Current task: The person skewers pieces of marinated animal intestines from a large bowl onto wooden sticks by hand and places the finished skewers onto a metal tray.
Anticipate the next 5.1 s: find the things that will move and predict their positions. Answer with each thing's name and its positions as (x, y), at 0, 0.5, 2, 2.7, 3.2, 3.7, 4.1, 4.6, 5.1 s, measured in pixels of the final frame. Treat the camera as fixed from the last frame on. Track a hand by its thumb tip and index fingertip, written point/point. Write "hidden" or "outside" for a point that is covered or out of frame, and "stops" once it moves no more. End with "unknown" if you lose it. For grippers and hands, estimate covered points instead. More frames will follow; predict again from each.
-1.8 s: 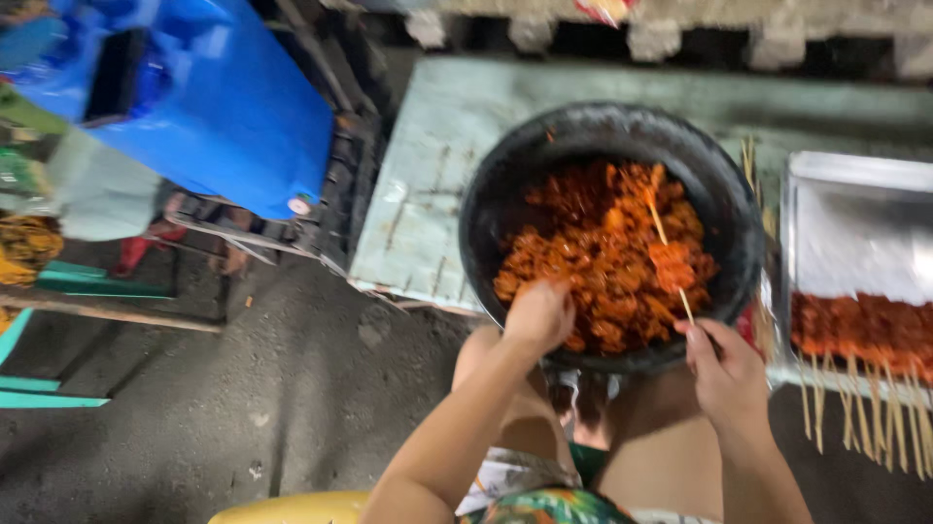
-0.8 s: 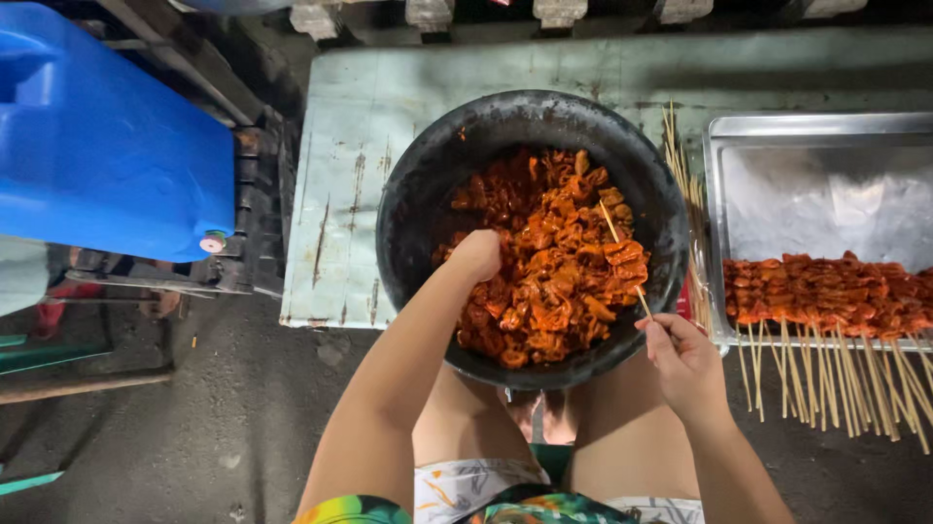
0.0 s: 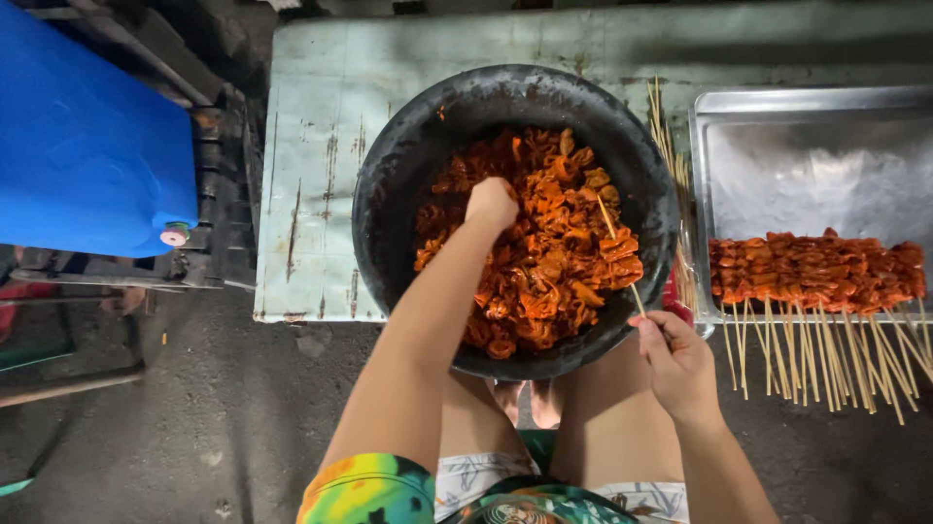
wooden skewer with intestines: (621, 258) (554, 273) (535, 270) (523, 261) (564, 248) (572, 249) (547, 268) (542, 285) (534, 286)
marinated intestine piece: hidden (494, 218) (504, 254) (509, 243) hidden hidden hidden hidden hidden
marinated intestine piece: hidden hidden hidden hidden hidden hidden (481, 226) (481, 236) (489, 249)
left hand: (511, 201)/(511, 196) (490, 220)/(494, 202) (494, 259)/(472, 226) (525, 259)/(529, 242) (450, 220)/(453, 211) (465, 220)/(465, 216) (475, 216)/(481, 213) (476, 227)/(483, 220) (488, 244)/(491, 233)
right hand: (646, 324)/(634, 323) (607, 327)/(597, 311) (582, 333)/(576, 312) (567, 321)/(560, 304) (599, 307)/(591, 301) (607, 308)/(600, 303) (596, 320)/(587, 316) (591, 340)/(586, 333) (581, 346)/(576, 339)

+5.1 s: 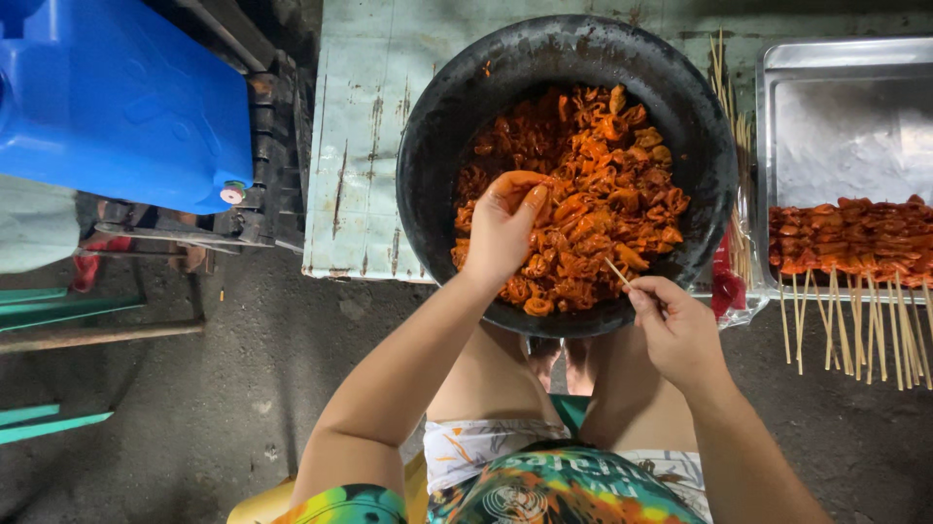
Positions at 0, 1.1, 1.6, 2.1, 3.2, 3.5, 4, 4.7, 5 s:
wooden skewer with intestines: (586, 234) (585, 210) (626, 194) (602, 214) (591, 231) (591, 232) (585, 228) (582, 216) (582, 215)
marinated intestine piece: (542, 194) (564, 179) hidden hidden hidden hidden hidden hidden hidden
marinated intestine piece: hidden hidden hidden (529, 155) (556, 176) (559, 179) (560, 187) (553, 171) (553, 169)
left hand: (542, 188)/(545, 177) (543, 199)/(534, 169) (528, 180)/(510, 172) (519, 151)/(524, 142) (545, 186)/(565, 159) (549, 180)/(565, 162) (557, 188)/(547, 142) (587, 209)/(587, 189) (592, 207)/(594, 189)
right hand: (634, 297)/(629, 290) (628, 271)/(623, 265) (667, 245)/(661, 238) (656, 250)/(647, 246) (648, 290)/(643, 282) (646, 290)/(641, 282) (633, 286)/(626, 282) (624, 280)/(618, 275) (622, 279)/(615, 273)

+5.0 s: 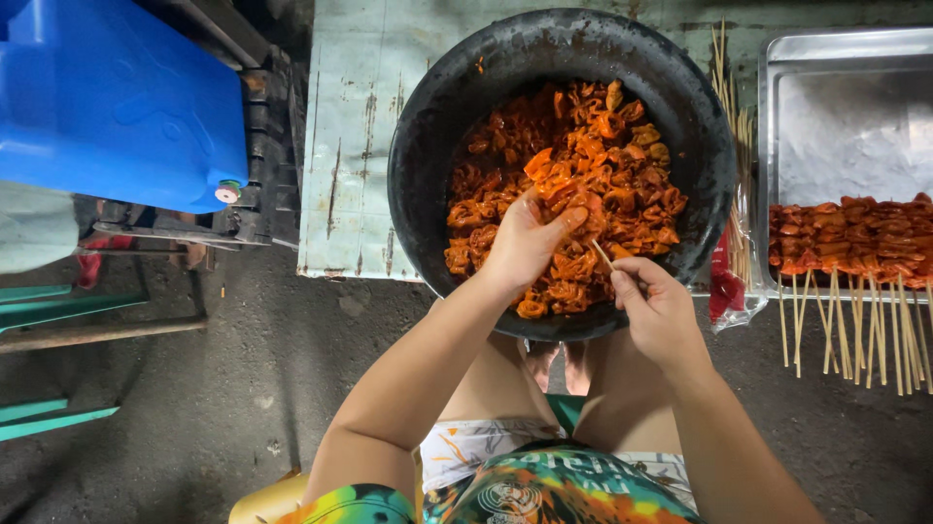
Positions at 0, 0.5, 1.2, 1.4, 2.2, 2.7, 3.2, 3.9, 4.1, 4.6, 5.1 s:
wooden skewer with intestines: (577, 213) (582, 215) (583, 207) (601, 190) (674, 189) outside outside outside outside hidden hidden
wooden skewer with intestines: hidden hidden hidden hidden hidden hidden hidden hidden (724, 86) (802, 27) (635, 234)
left hand: (584, 206)/(586, 187) (546, 160)/(565, 161) (559, 168)/(565, 154) (539, 169)/(535, 138) (479, 234)/(470, 234) (476, 232)/(469, 227) (477, 235)/(472, 222) (482, 237)/(476, 227) (486, 235)/(479, 225) (487, 185)/(489, 180) (507, 165)/(520, 157)
right hand: (615, 277)/(609, 271) (618, 277)/(613, 270) (619, 270)/(613, 263) (630, 263)/(616, 266) (708, 283)/(698, 280) outside outside (720, 119)/(726, 122) (730, 111)/(735, 111) (796, 123)/(784, 101) (687, 289)/(674, 259)

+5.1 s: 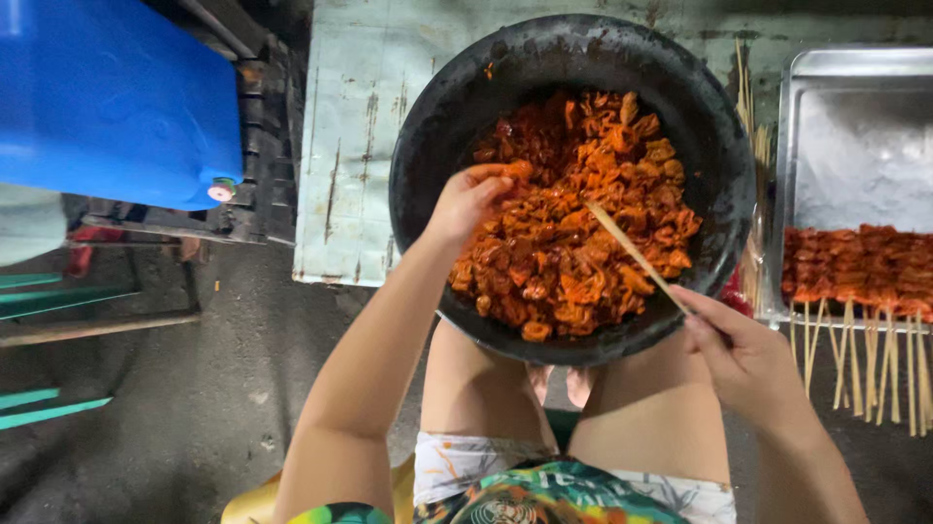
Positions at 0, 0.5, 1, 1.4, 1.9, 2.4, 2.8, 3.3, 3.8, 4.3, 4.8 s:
wooden skewer with intestines: (641, 261) (588, 272) (581, 285) (574, 280) (572, 279) (564, 246) (611, 224) (601, 225) (584, 248) stops
marinated intestine piece: (519, 173) (507, 218) (503, 233) (518, 226) (518, 229) (554, 234) (619, 235) (608, 234) (591, 254) stops
marinated intestine piece: hidden hidden hidden hidden hidden hidden hidden (516, 161) (524, 194) (531, 195) (536, 197)
left hand: (510, 176)/(524, 167) (484, 213)/(500, 200) (493, 225)/(496, 206) (504, 224)/(520, 212) (511, 235)/(524, 207) (545, 264)/(540, 217) (483, 182)/(493, 176) (521, 152)/(512, 145) (516, 188)/(518, 173) (523, 192)/(536, 179) (523, 200)/(525, 177)
right hand: (694, 325)/(682, 291) (650, 336)/(636, 300) (638, 342)/(622, 304) (626, 336)/(616, 300) (622, 336)/(611, 302) (608, 301)/(598, 273) (651, 282)/(646, 255) (643, 278)/(635, 252) (631, 300)/(621, 274) stops

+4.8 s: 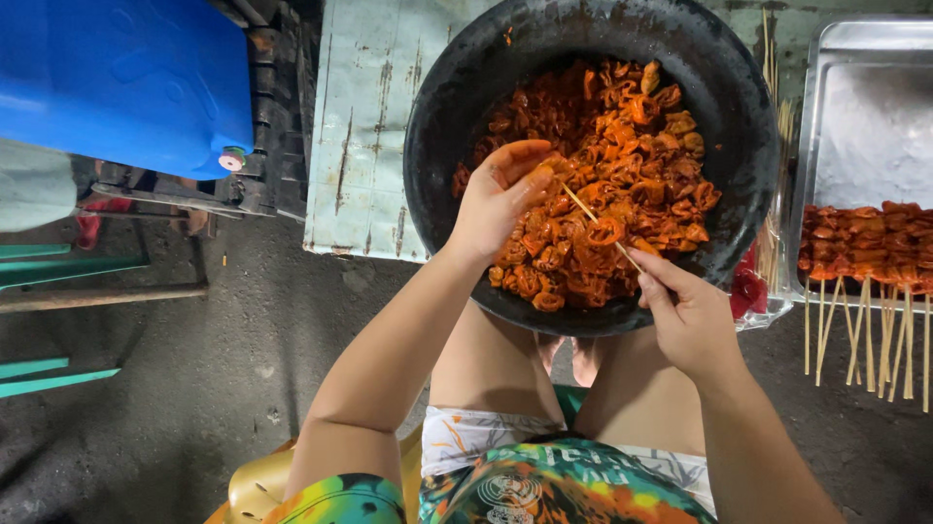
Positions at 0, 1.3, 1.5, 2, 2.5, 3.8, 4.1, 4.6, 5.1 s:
wooden skewer with intestines: (601, 226) (589, 217) (591, 213) (633, 191) (620, 201) (582, 225) (586, 223) (645, 198) (629, 199)
marinated intestine piece: (555, 172) (588, 212) (590, 210) hidden hidden hidden hidden hidden hidden
marinated intestine piece: hidden hidden hidden hidden (536, 144) (563, 206) (573, 208) hidden hidden
left hand: (543, 174)/(546, 151) (587, 213)/(590, 197) (594, 216)/(599, 203) (513, 146)/(530, 136) (530, 151)/(538, 140) (553, 202)/(560, 173) (581, 211)/(585, 200) (492, 154)/(495, 148) (512, 138)/(502, 139)
right hand: (643, 281)/(634, 252) (621, 275)/(614, 265) (626, 275)/(616, 270) (661, 257)/(653, 250) (658, 260)/(647, 252) (626, 287)/(616, 271) (626, 284)/(618, 273) (673, 261)/(663, 253) (666, 260)/(655, 250)

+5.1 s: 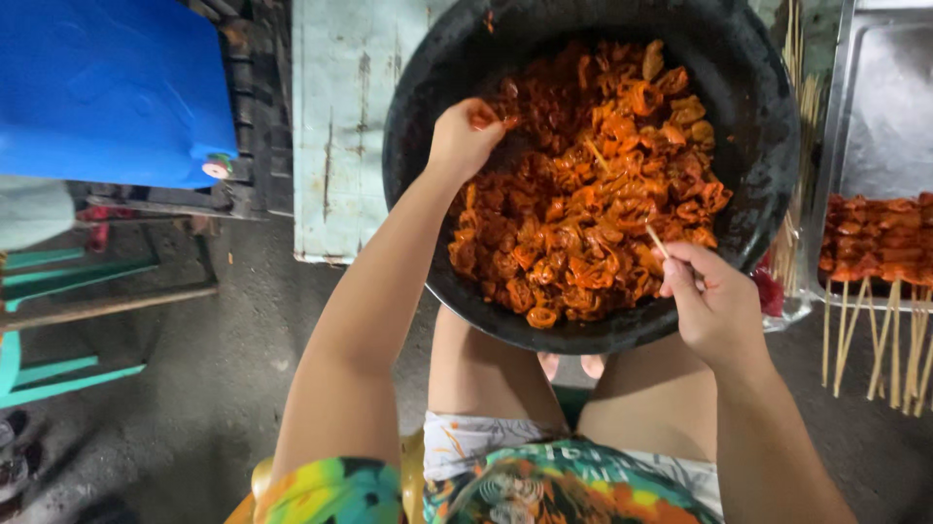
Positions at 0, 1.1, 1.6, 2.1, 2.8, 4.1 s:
wooden skewer with intestines: (628, 199) (590, 238) (597, 229) (596, 233) (594, 227) (637, 183)
marinated intestine piece: (496, 116) (526, 175) (549, 179) (543, 171) (557, 187) hidden
left hand: (503, 129)/(494, 130) (521, 167)/(522, 153) (538, 195)/(545, 144) (519, 167)/(522, 158) (547, 187)/(543, 145) (516, 210)/(527, 174)
right hand: (669, 266)/(658, 255) (642, 306)/(637, 290) (641, 299)/(634, 286) (641, 296)/(636, 281) (635, 292)/(629, 276) (664, 264)/(657, 256)

